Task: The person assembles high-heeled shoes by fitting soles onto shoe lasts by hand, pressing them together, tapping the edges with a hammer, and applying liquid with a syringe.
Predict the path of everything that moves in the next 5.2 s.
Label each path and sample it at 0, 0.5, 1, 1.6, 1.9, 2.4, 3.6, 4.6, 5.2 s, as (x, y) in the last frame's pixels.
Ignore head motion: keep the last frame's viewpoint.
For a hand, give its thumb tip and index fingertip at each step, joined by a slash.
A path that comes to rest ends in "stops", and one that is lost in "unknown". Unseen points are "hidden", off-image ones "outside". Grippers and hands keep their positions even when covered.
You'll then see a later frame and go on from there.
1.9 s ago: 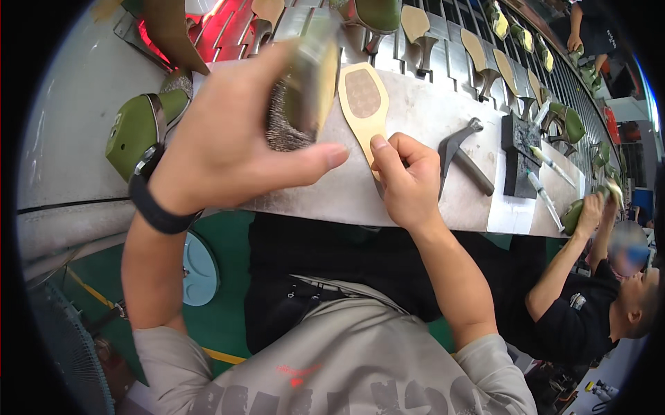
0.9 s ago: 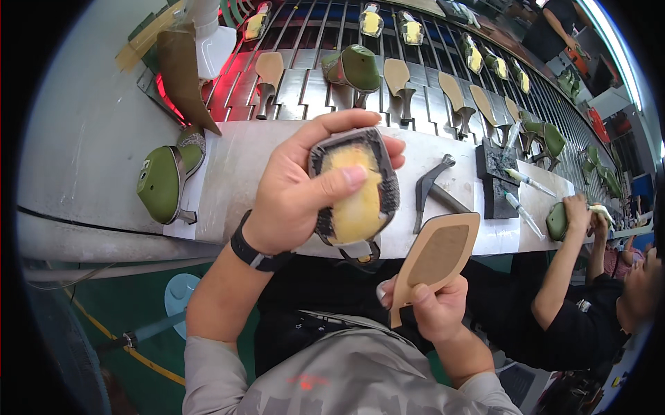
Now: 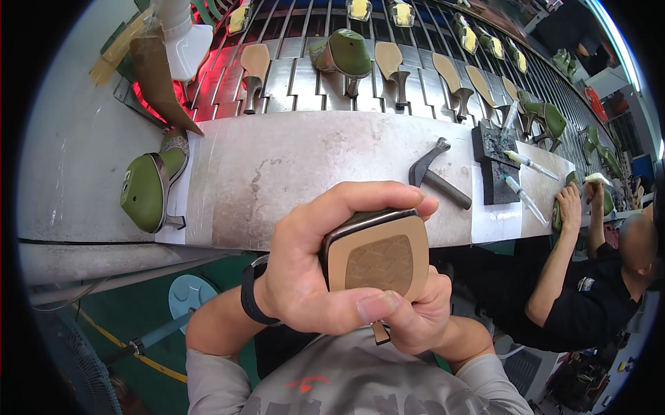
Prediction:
green shoe last with metallic sandal upper: (359, 220) (365, 235) (377, 227) (356, 231) (391, 190) (379, 222) (348, 238) (345, 219) (355, 201)
tan sole with metallic high heel: (379, 265) (388, 284) (413, 268) (395, 283) (384, 265) (428, 211) (320, 291) (377, 191) (391, 179)
left hand: (378, 315)/(403, 186) (375, 255)/(409, 208) (403, 251)/(430, 174) (392, 226)/(397, 202) (387, 167)/(398, 167) (401, 169)/(415, 103) (311, 236)/(307, 222) (355, 55)/(392, 63) (383, 67)/(411, 67)
right hand: (376, 289)/(362, 303) (374, 297)/(373, 316) (413, 275)/(394, 293) (385, 293)/(386, 311) (387, 284)/(380, 297) (443, 204)/(408, 213) (327, 316)/(347, 309) (394, 207)/(377, 231) (408, 184)/(378, 197)

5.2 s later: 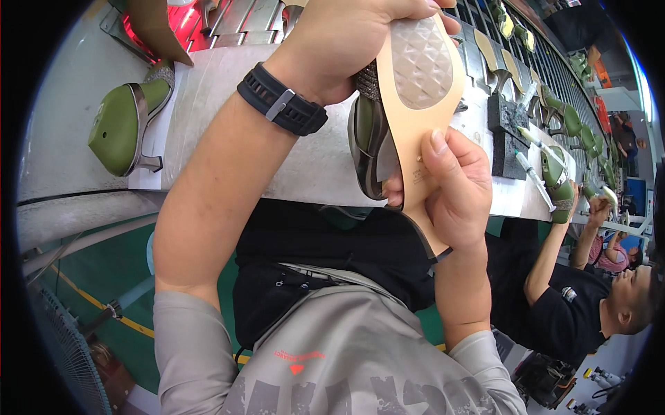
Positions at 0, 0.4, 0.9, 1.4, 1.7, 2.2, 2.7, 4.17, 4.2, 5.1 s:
green shoe last with metallic sandal upper: (369, 140) (369, 138) (388, 160) (338, 160) (343, 148) (332, 155) (333, 154) (345, 162) (342, 162) (347, 167)
tan sole with metallic high heel: (418, 119) (414, 123) (416, 118) (368, 168) (379, 191) (353, 138) (355, 133) (379, 150) (378, 150) (385, 157)
left hand: (427, 3)/(454, 12) (436, 6)/(463, 18) (278, 78)/(333, 92) (337, 40)/(368, 95) (330, 53)/(369, 98) (323, 58)/(369, 102) (330, 65)/(369, 102) (402, 80)/(398, 81) (399, 81)/(398, 80) (390, 144)/(403, 79)
right hand: (437, 127)/(399, 138) (409, 131)/(410, 146) (493, 170)/(467, 151) (440, 170)/(372, 114) (413, 237)/(388, 202) (375, 151)/(334, 152) (368, 148)/(336, 152) (392, 149)/(390, 148) (381, 153)/(384, 150) (395, 122)/(383, 135)

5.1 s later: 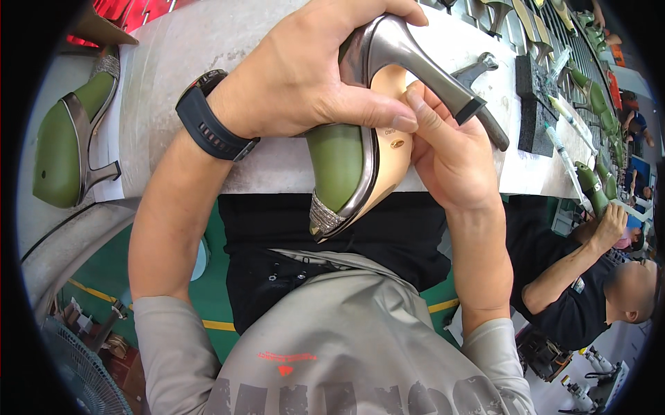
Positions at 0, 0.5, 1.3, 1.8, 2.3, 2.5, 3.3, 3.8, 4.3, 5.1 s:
green shoe last with metallic sandal upper: (339, 150) (329, 111) (303, 103) (324, 78) (326, 85) (320, 81) (355, 77) (385, 82) (386, 95) (398, 88)
tan sole with metallic high heel: (393, 135) (335, 62) (314, 141) (336, 122) (340, 141) (353, 147) (374, 124) (407, 102) (403, 115) (410, 108)
dark cobbler's hammer: (465, 83) (465, 83) (465, 83) (465, 83) (465, 83) (465, 83) (465, 83) (467, 118) (520, 58) (515, 56)
left hand: (401, 117)/(420, 21) (286, 46)/(229, 16) (316, 154)/(285, 83) (325, 147)/(305, 65) (329, 157)/(322, 90) (340, 160)/(330, 101) (356, 125)/(346, 94) (386, 114)/(411, 15) (373, 128)/(413, 22) (372, 131)/(415, 23)
right hand: (407, 83)/(389, 101) (360, 60)/(383, 36) (311, 135)/(333, 95) (341, 117)/(356, 42) (345, 129)/(351, 64) (357, 127)/(349, 57) (383, 109)/(385, 26) (470, 112)/(476, 77) (508, 44)/(469, 32) (481, 47)/(463, 34)

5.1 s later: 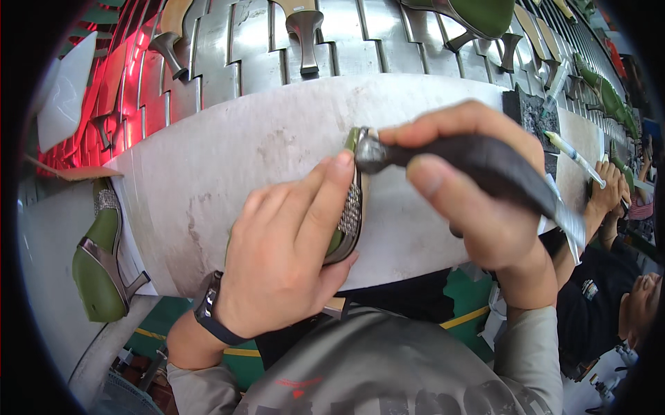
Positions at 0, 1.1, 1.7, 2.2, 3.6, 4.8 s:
green shoe last with metallic sandal upper: (346, 218) (344, 212) (331, 221) (340, 218) (316, 313) (258, 261)
tan sole with metallic high heel: (359, 239) (359, 227) (351, 251) (346, 250) (359, 318) (293, 250)
dark cobbler's hammer: (473, 166) (353, 344) (348, 352) (435, 305) outside (380, 377)
left hand: (336, 247)/(347, 144) (330, 243)/(341, 139) (317, 237)/(318, 181) (352, 242)/(339, 139) (399, 312)/(365, 268) (347, 296)/(296, 295)
right hand: (422, 171)/(410, 136) (324, 308)/(339, 289) (318, 322)/(314, 304) (403, 277)/(415, 238) outside (354, 353)/(356, 344)

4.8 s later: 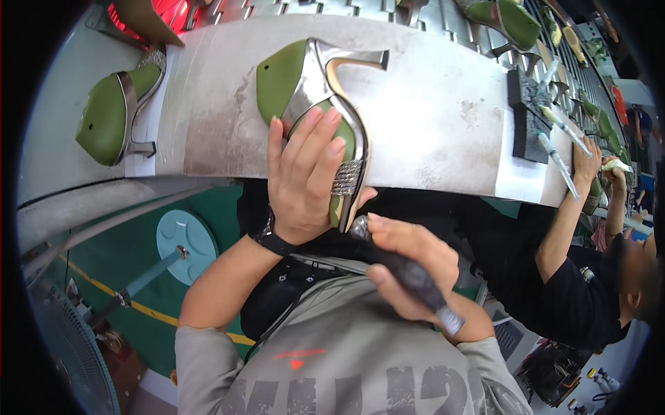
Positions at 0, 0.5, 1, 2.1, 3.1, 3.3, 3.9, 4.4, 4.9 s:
tan sole with metallic high heel: (348, 102) (342, 100) (342, 109) (345, 115) (357, 122) (346, 106) (344, 109) (348, 106) (347, 96)
dark cobbler's hammer: (407, 275) (396, 294) (432, 247) (414, 102) (423, 79) (431, 90) (450, 102) (472, 119) (457, 192)
left hand: (374, 184)/(342, 136) (374, 188)/(342, 147) (340, 182)/(341, 165) (346, 176)/(345, 163) (357, 180)/(355, 167) (354, 173)/(349, 157) (351, 170)/(346, 156) (359, 165)/(353, 149) (357, 156)/(356, 141)
right hand: (370, 261)/(380, 233) (354, 267)/(368, 229) (379, 223)/(388, 178) (361, 63)/(357, 53) (378, 4)/(369, 32) (398, 23)/(385, 47) (404, 31)/(394, 59) (453, 56)/(427, 77) (466, 162)/(453, 136)

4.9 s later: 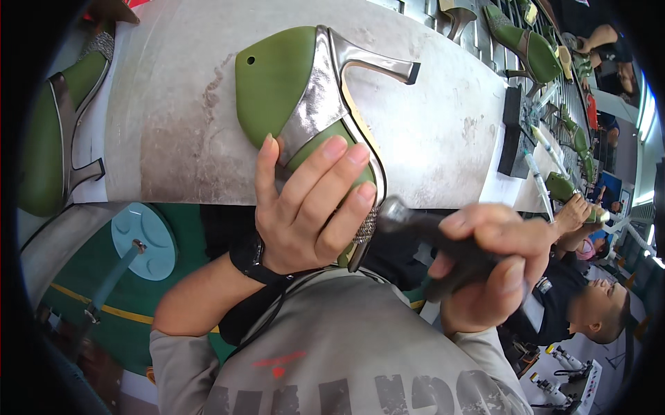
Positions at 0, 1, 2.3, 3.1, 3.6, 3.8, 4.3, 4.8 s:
green shoe last with metallic sandal upper: (306, 119) (362, 164) (347, 245) (337, 230) (340, 180) (132, 93) (74, 110) (74, 110)
tan sole with metallic high heel: (356, 114) (407, 171) (403, 227) (390, 224) (408, 189) (197, 94) (124, 61) (124, 61)
dark cobbler's hammer: (462, 244) (463, 103) stops
syringe with teal needle hub: (538, 182) (538, 182) (443, 291) (417, 294) (479, 294) (562, 202) (537, 156) (533, 176)
left hand: (359, 192)/(368, 184) (286, 252)/(256, 191) (313, 258)/(281, 114) (332, 270)/(289, 118) (307, 242)/(273, 112) (141, 141)/(128, 73) unknown
right hand: (507, 271)/(490, 218) (310, 241)/(384, 139) (446, 383)/(435, 325) (428, 359)/(410, 317) (498, 340)/(449, 306) (572, 217)/(555, 186) (559, 179)/(540, 146) (547, 195)/(536, 168)

